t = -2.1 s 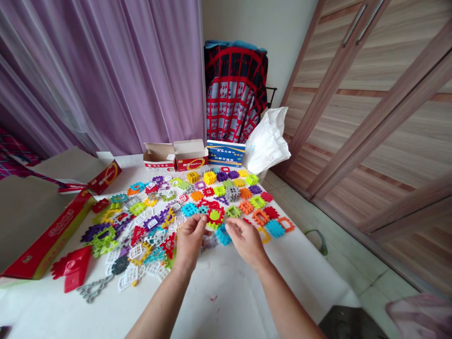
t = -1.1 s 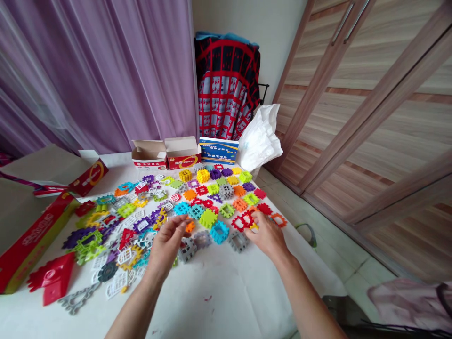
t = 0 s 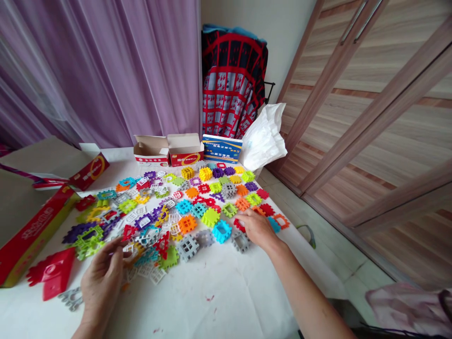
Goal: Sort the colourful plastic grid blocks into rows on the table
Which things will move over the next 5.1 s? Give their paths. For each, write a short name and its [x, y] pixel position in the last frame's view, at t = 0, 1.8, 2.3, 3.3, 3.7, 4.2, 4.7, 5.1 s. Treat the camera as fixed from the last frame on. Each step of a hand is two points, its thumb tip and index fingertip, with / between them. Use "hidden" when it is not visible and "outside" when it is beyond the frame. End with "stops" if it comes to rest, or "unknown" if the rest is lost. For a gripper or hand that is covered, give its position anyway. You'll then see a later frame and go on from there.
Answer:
blue block with round hole: [128, 183] [128, 183] [128, 183] [137, 184] [119, 184] [154, 207] [170, 243] [197, 252]
right hand: [244, 222]/[235, 220] [135, 233]/[126, 231] [166, 190]/[161, 188] [195, 178]/[191, 177] [196, 177]/[192, 176] [168, 208]/[168, 200] [165, 257]/[171, 241] [200, 265]/[198, 241]

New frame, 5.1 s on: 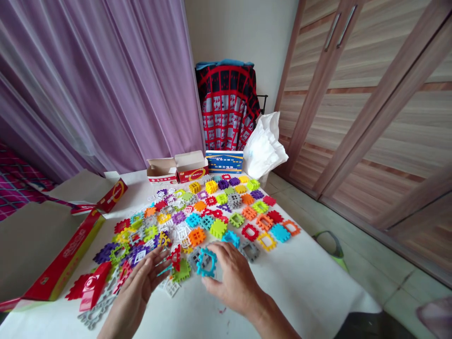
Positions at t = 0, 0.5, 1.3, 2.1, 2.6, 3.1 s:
blue block with round hole: [206, 262] [234, 238] [207, 221] [216, 231] [220, 242] [225, 240]
left hand: [150, 257]/[159, 248] [139, 282]/[134, 266] [133, 280]/[132, 268] [133, 280]/[133, 269] [135, 281]/[134, 270] [137, 282]/[134, 269]
right hand: [209, 274]/[206, 250] [235, 245]/[239, 234] [209, 225]/[213, 216] [217, 237]/[219, 223] [221, 249]/[223, 233] [225, 250]/[229, 245]

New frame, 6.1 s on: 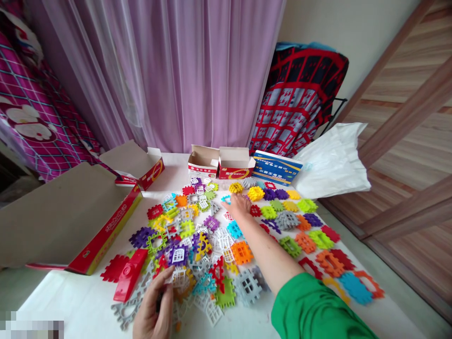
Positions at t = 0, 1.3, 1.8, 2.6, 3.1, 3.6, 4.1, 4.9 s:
lime green frame block: hidden [209, 193] [211, 197] [183, 239] [195, 248] [219, 251] [250, 268] [226, 274]
left hand: [170, 287]/[169, 273] [163, 244]/[167, 233] [163, 245]/[167, 232] [177, 247]/[173, 246] [190, 254]/[184, 267] [189, 253]/[194, 261] [196, 258]/[195, 251] [222, 277]/[213, 271]
right hand: [223, 201]/[231, 199] [202, 213]/[208, 205] [214, 202]/[217, 210] [193, 239]/[195, 249] [193, 266]/[198, 235] [219, 265]/[223, 241] [251, 286]/[254, 259] [237, 276]/[227, 256]

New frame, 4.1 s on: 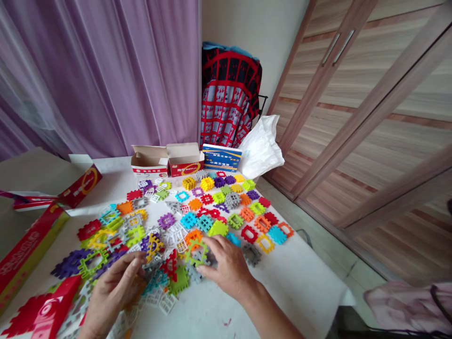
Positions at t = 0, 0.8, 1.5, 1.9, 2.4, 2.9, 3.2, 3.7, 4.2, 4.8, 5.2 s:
lime green frame block: [197, 252] [171, 266] [165, 247] [215, 224] [236, 220] stops
lime green solid tile: hidden hidden hidden hidden hidden hidden hidden [159, 194] [173, 194] [224, 189] [224, 189]
left hand: [137, 263]/[141, 257] [163, 271]/[161, 269] [162, 270]/[161, 263] [163, 273]/[165, 260] [157, 268]/[156, 255] [145, 264]/[146, 254] [108, 263]/[112, 254] [113, 264]/[115, 253] [113, 264]/[115, 254] stops
right hand: [199, 268]/[200, 244] [183, 264]/[171, 249] [162, 260]/[167, 240] [210, 230]/[211, 218] [235, 222]/[239, 217] [236, 220]/[239, 216] [200, 208]/[200, 209] [156, 203]/[163, 196] [173, 198]/[180, 191] [224, 191]/[230, 191] [225, 190]/[229, 190]

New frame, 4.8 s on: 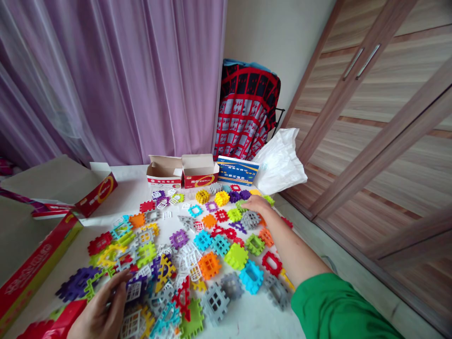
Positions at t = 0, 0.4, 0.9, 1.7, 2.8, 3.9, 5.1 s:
lime green solid tile: [177, 198] [177, 198] [177, 198] [177, 198] [178, 196] [224, 283] [279, 253]
left hand: [122, 291]/[124, 276] [122, 292]/[124, 276] [124, 290]/[126, 276] [125, 288]/[127, 276] [125, 288]/[129, 276] [232, 302]/[214, 302] [167, 330]/[167, 310]
right hand: [241, 207]/[247, 207] [242, 206]/[246, 206] [223, 220]/[221, 214] [219, 221]/[212, 215] [185, 197]/[180, 196] [237, 307]/[238, 273] [284, 268]/[287, 256]

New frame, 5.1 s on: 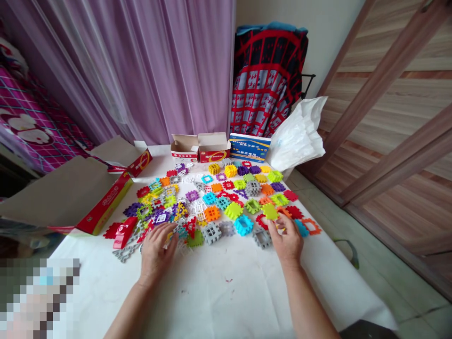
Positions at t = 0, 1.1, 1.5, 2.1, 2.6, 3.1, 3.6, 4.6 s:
lime green solid tile: [270, 212] [252, 209] [193, 209] stops
lime green solid tile: [196, 238] [186, 218] [181, 224] [201, 234] [260, 186] [248, 176] stops
left hand: [177, 235]/[179, 228] [180, 215]/[179, 224] [173, 223]/[175, 231] [196, 225]/[194, 236] [178, 216]/[176, 214] [163, 228]/[164, 219] stops
right hand: [269, 220]/[276, 214] [253, 218]/[259, 210] [204, 214]/[205, 201] [206, 245]/[202, 228] [261, 194]/[265, 190] [247, 175]/[252, 176] [250, 175]/[252, 177] [257, 178]/[256, 178]

